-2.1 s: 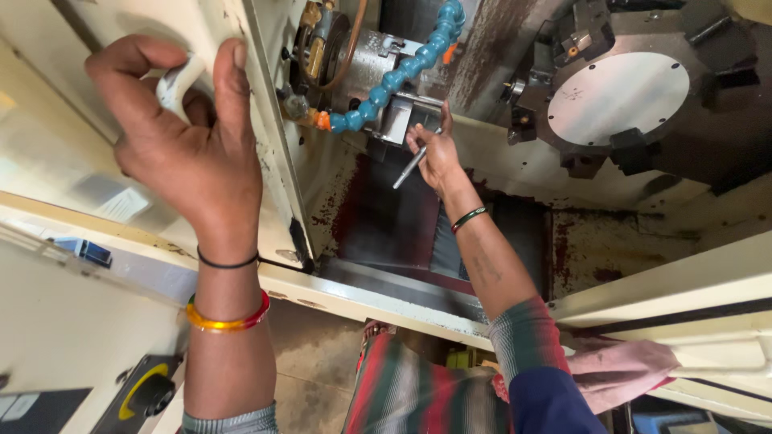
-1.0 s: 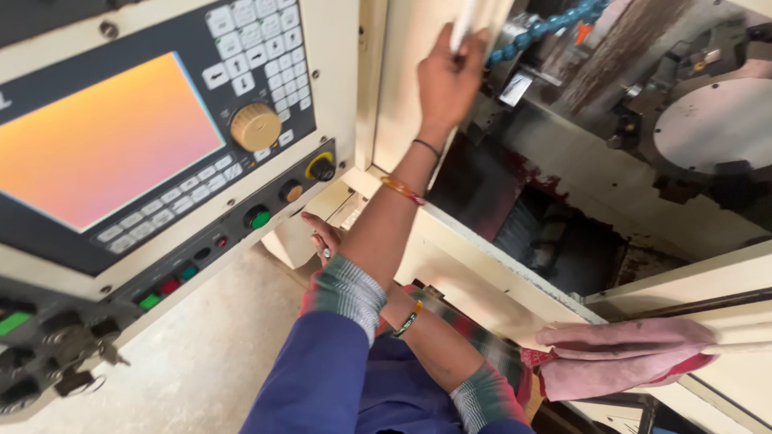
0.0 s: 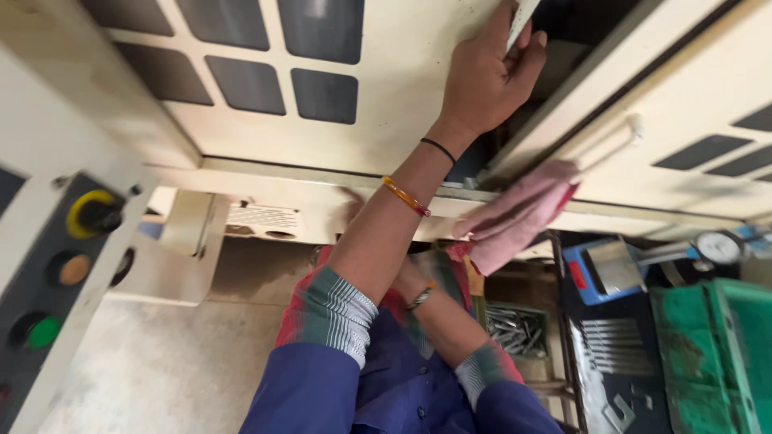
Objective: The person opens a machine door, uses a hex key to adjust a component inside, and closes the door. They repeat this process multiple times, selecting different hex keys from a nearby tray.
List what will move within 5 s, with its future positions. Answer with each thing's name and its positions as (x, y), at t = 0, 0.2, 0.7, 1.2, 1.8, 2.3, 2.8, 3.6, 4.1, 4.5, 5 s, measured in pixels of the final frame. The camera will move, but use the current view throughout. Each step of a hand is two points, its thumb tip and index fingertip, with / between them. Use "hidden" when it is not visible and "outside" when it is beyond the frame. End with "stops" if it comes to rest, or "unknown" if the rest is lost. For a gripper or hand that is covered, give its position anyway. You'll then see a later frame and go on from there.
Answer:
cream sliding machine door with windows: (326, 60) (357, 54) (408, 60) (456, 44) (500, 38) (509, 34) (481, 16) (511, 25) stops
shiny steel rod: (444, 255) (500, 235) (583, 320) (584, 304) (662, 277) (657, 265) (647, 267) (646, 262) (650, 263) (657, 262) (657, 261)
left hand: (540, 39)/(528, 23) (594, 62)/(578, 52) (670, 74)/(668, 62) (693, 78)/(696, 48) (692, 72)/(711, 24) (690, 70)/(705, 23) (690, 67)/(700, 19) (706, 73)/(719, 22) (704, 82)/(724, 26) stops
right hand: (346, 235)/(343, 200) (478, 222)/(500, 204) (618, 331)/(605, 324) (596, 312)/(596, 306) (652, 271)/(678, 271) (636, 263)/(654, 263) (623, 262)/(637, 264) (620, 261)/(633, 263) (622, 262)/(636, 263) (628, 260)/(643, 261) (629, 259)/(644, 261)

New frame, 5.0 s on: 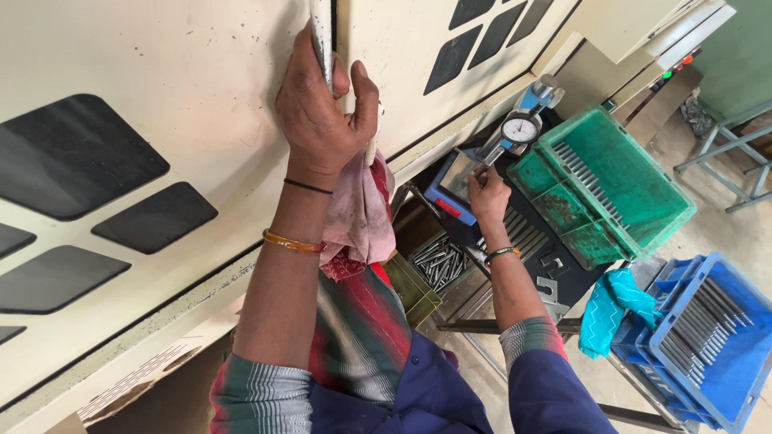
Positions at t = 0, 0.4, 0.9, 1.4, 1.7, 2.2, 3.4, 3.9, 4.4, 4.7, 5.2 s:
cream sliding machine door with windows: (106, 159) (108, 159) (173, 138) (213, 149) (214, 148) (149, 145) (42, 157) (33, 158) (50, 175) (93, 152) (184, 153)
shiny steel rod: (487, 164) (487, 164) (538, 158) (616, 203) (598, 205) hidden hidden hidden hidden hidden hidden
pink and red cloth rag: (359, 217) (359, 217) (359, 217) (359, 217) (359, 217) (359, 217) (362, 223) (346, 214) (380, 198) (392, 209) (357, 192)
left hand: (355, 62)/(307, 21) (357, 64)/(307, 20) (338, 75)/(284, 37) (333, 78)/(289, 38) (334, 75)/(290, 33) (343, 73)/(294, 36) (330, 72)/(294, 22) (324, 76)/(275, 27) (341, 71)/(290, 25) (367, 71)/(317, 28) (353, 59)/(299, 26)
right hand: (470, 177)/(479, 170) (470, 177)/(479, 171) (524, 161)/(528, 159) (595, 197)/(601, 202) (581, 200)/(587, 207) (605, 172)/(632, 169) (332, 212)/(345, 175) (346, 196)/(363, 210) (407, 226)/(408, 226) (411, 250)/(406, 243) (502, 260)/(511, 253)

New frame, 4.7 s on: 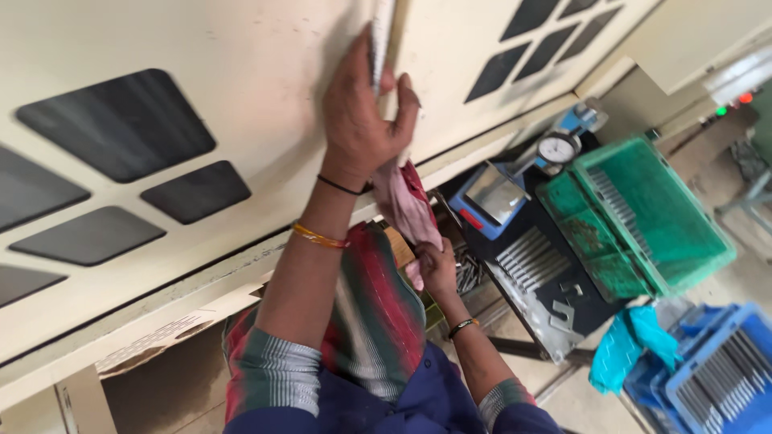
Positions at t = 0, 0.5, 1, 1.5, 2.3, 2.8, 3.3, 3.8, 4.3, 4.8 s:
cream sliding machine door with windows: (127, 133) (214, 140) (202, 136) (178, 131) outside stops
shiny steel rod: (544, 273) (544, 273) (539, 271) (541, 275) (432, 184) (367, 129) (379, 116) (385, 113) stops
pink and red cloth rag: (409, 215) (375, 196) stops
left hand: (406, 78)/(364, 32) (394, 66)/(349, 31) (402, 70)/(360, 34) (403, 81)/(364, 40) (391, 50)/outside outside outside outside outside outside
right hand: (422, 257)/(418, 250) (512, 277)/(522, 270) (533, 265)/(532, 286) (541, 268)/(540, 280) (422, 168)/(388, 153) (353, 115)/(347, 125) (379, 100)/(356, 113) (386, 94)/(363, 109) (386, 91)/(365, 111) (391, 90)/(369, 111)

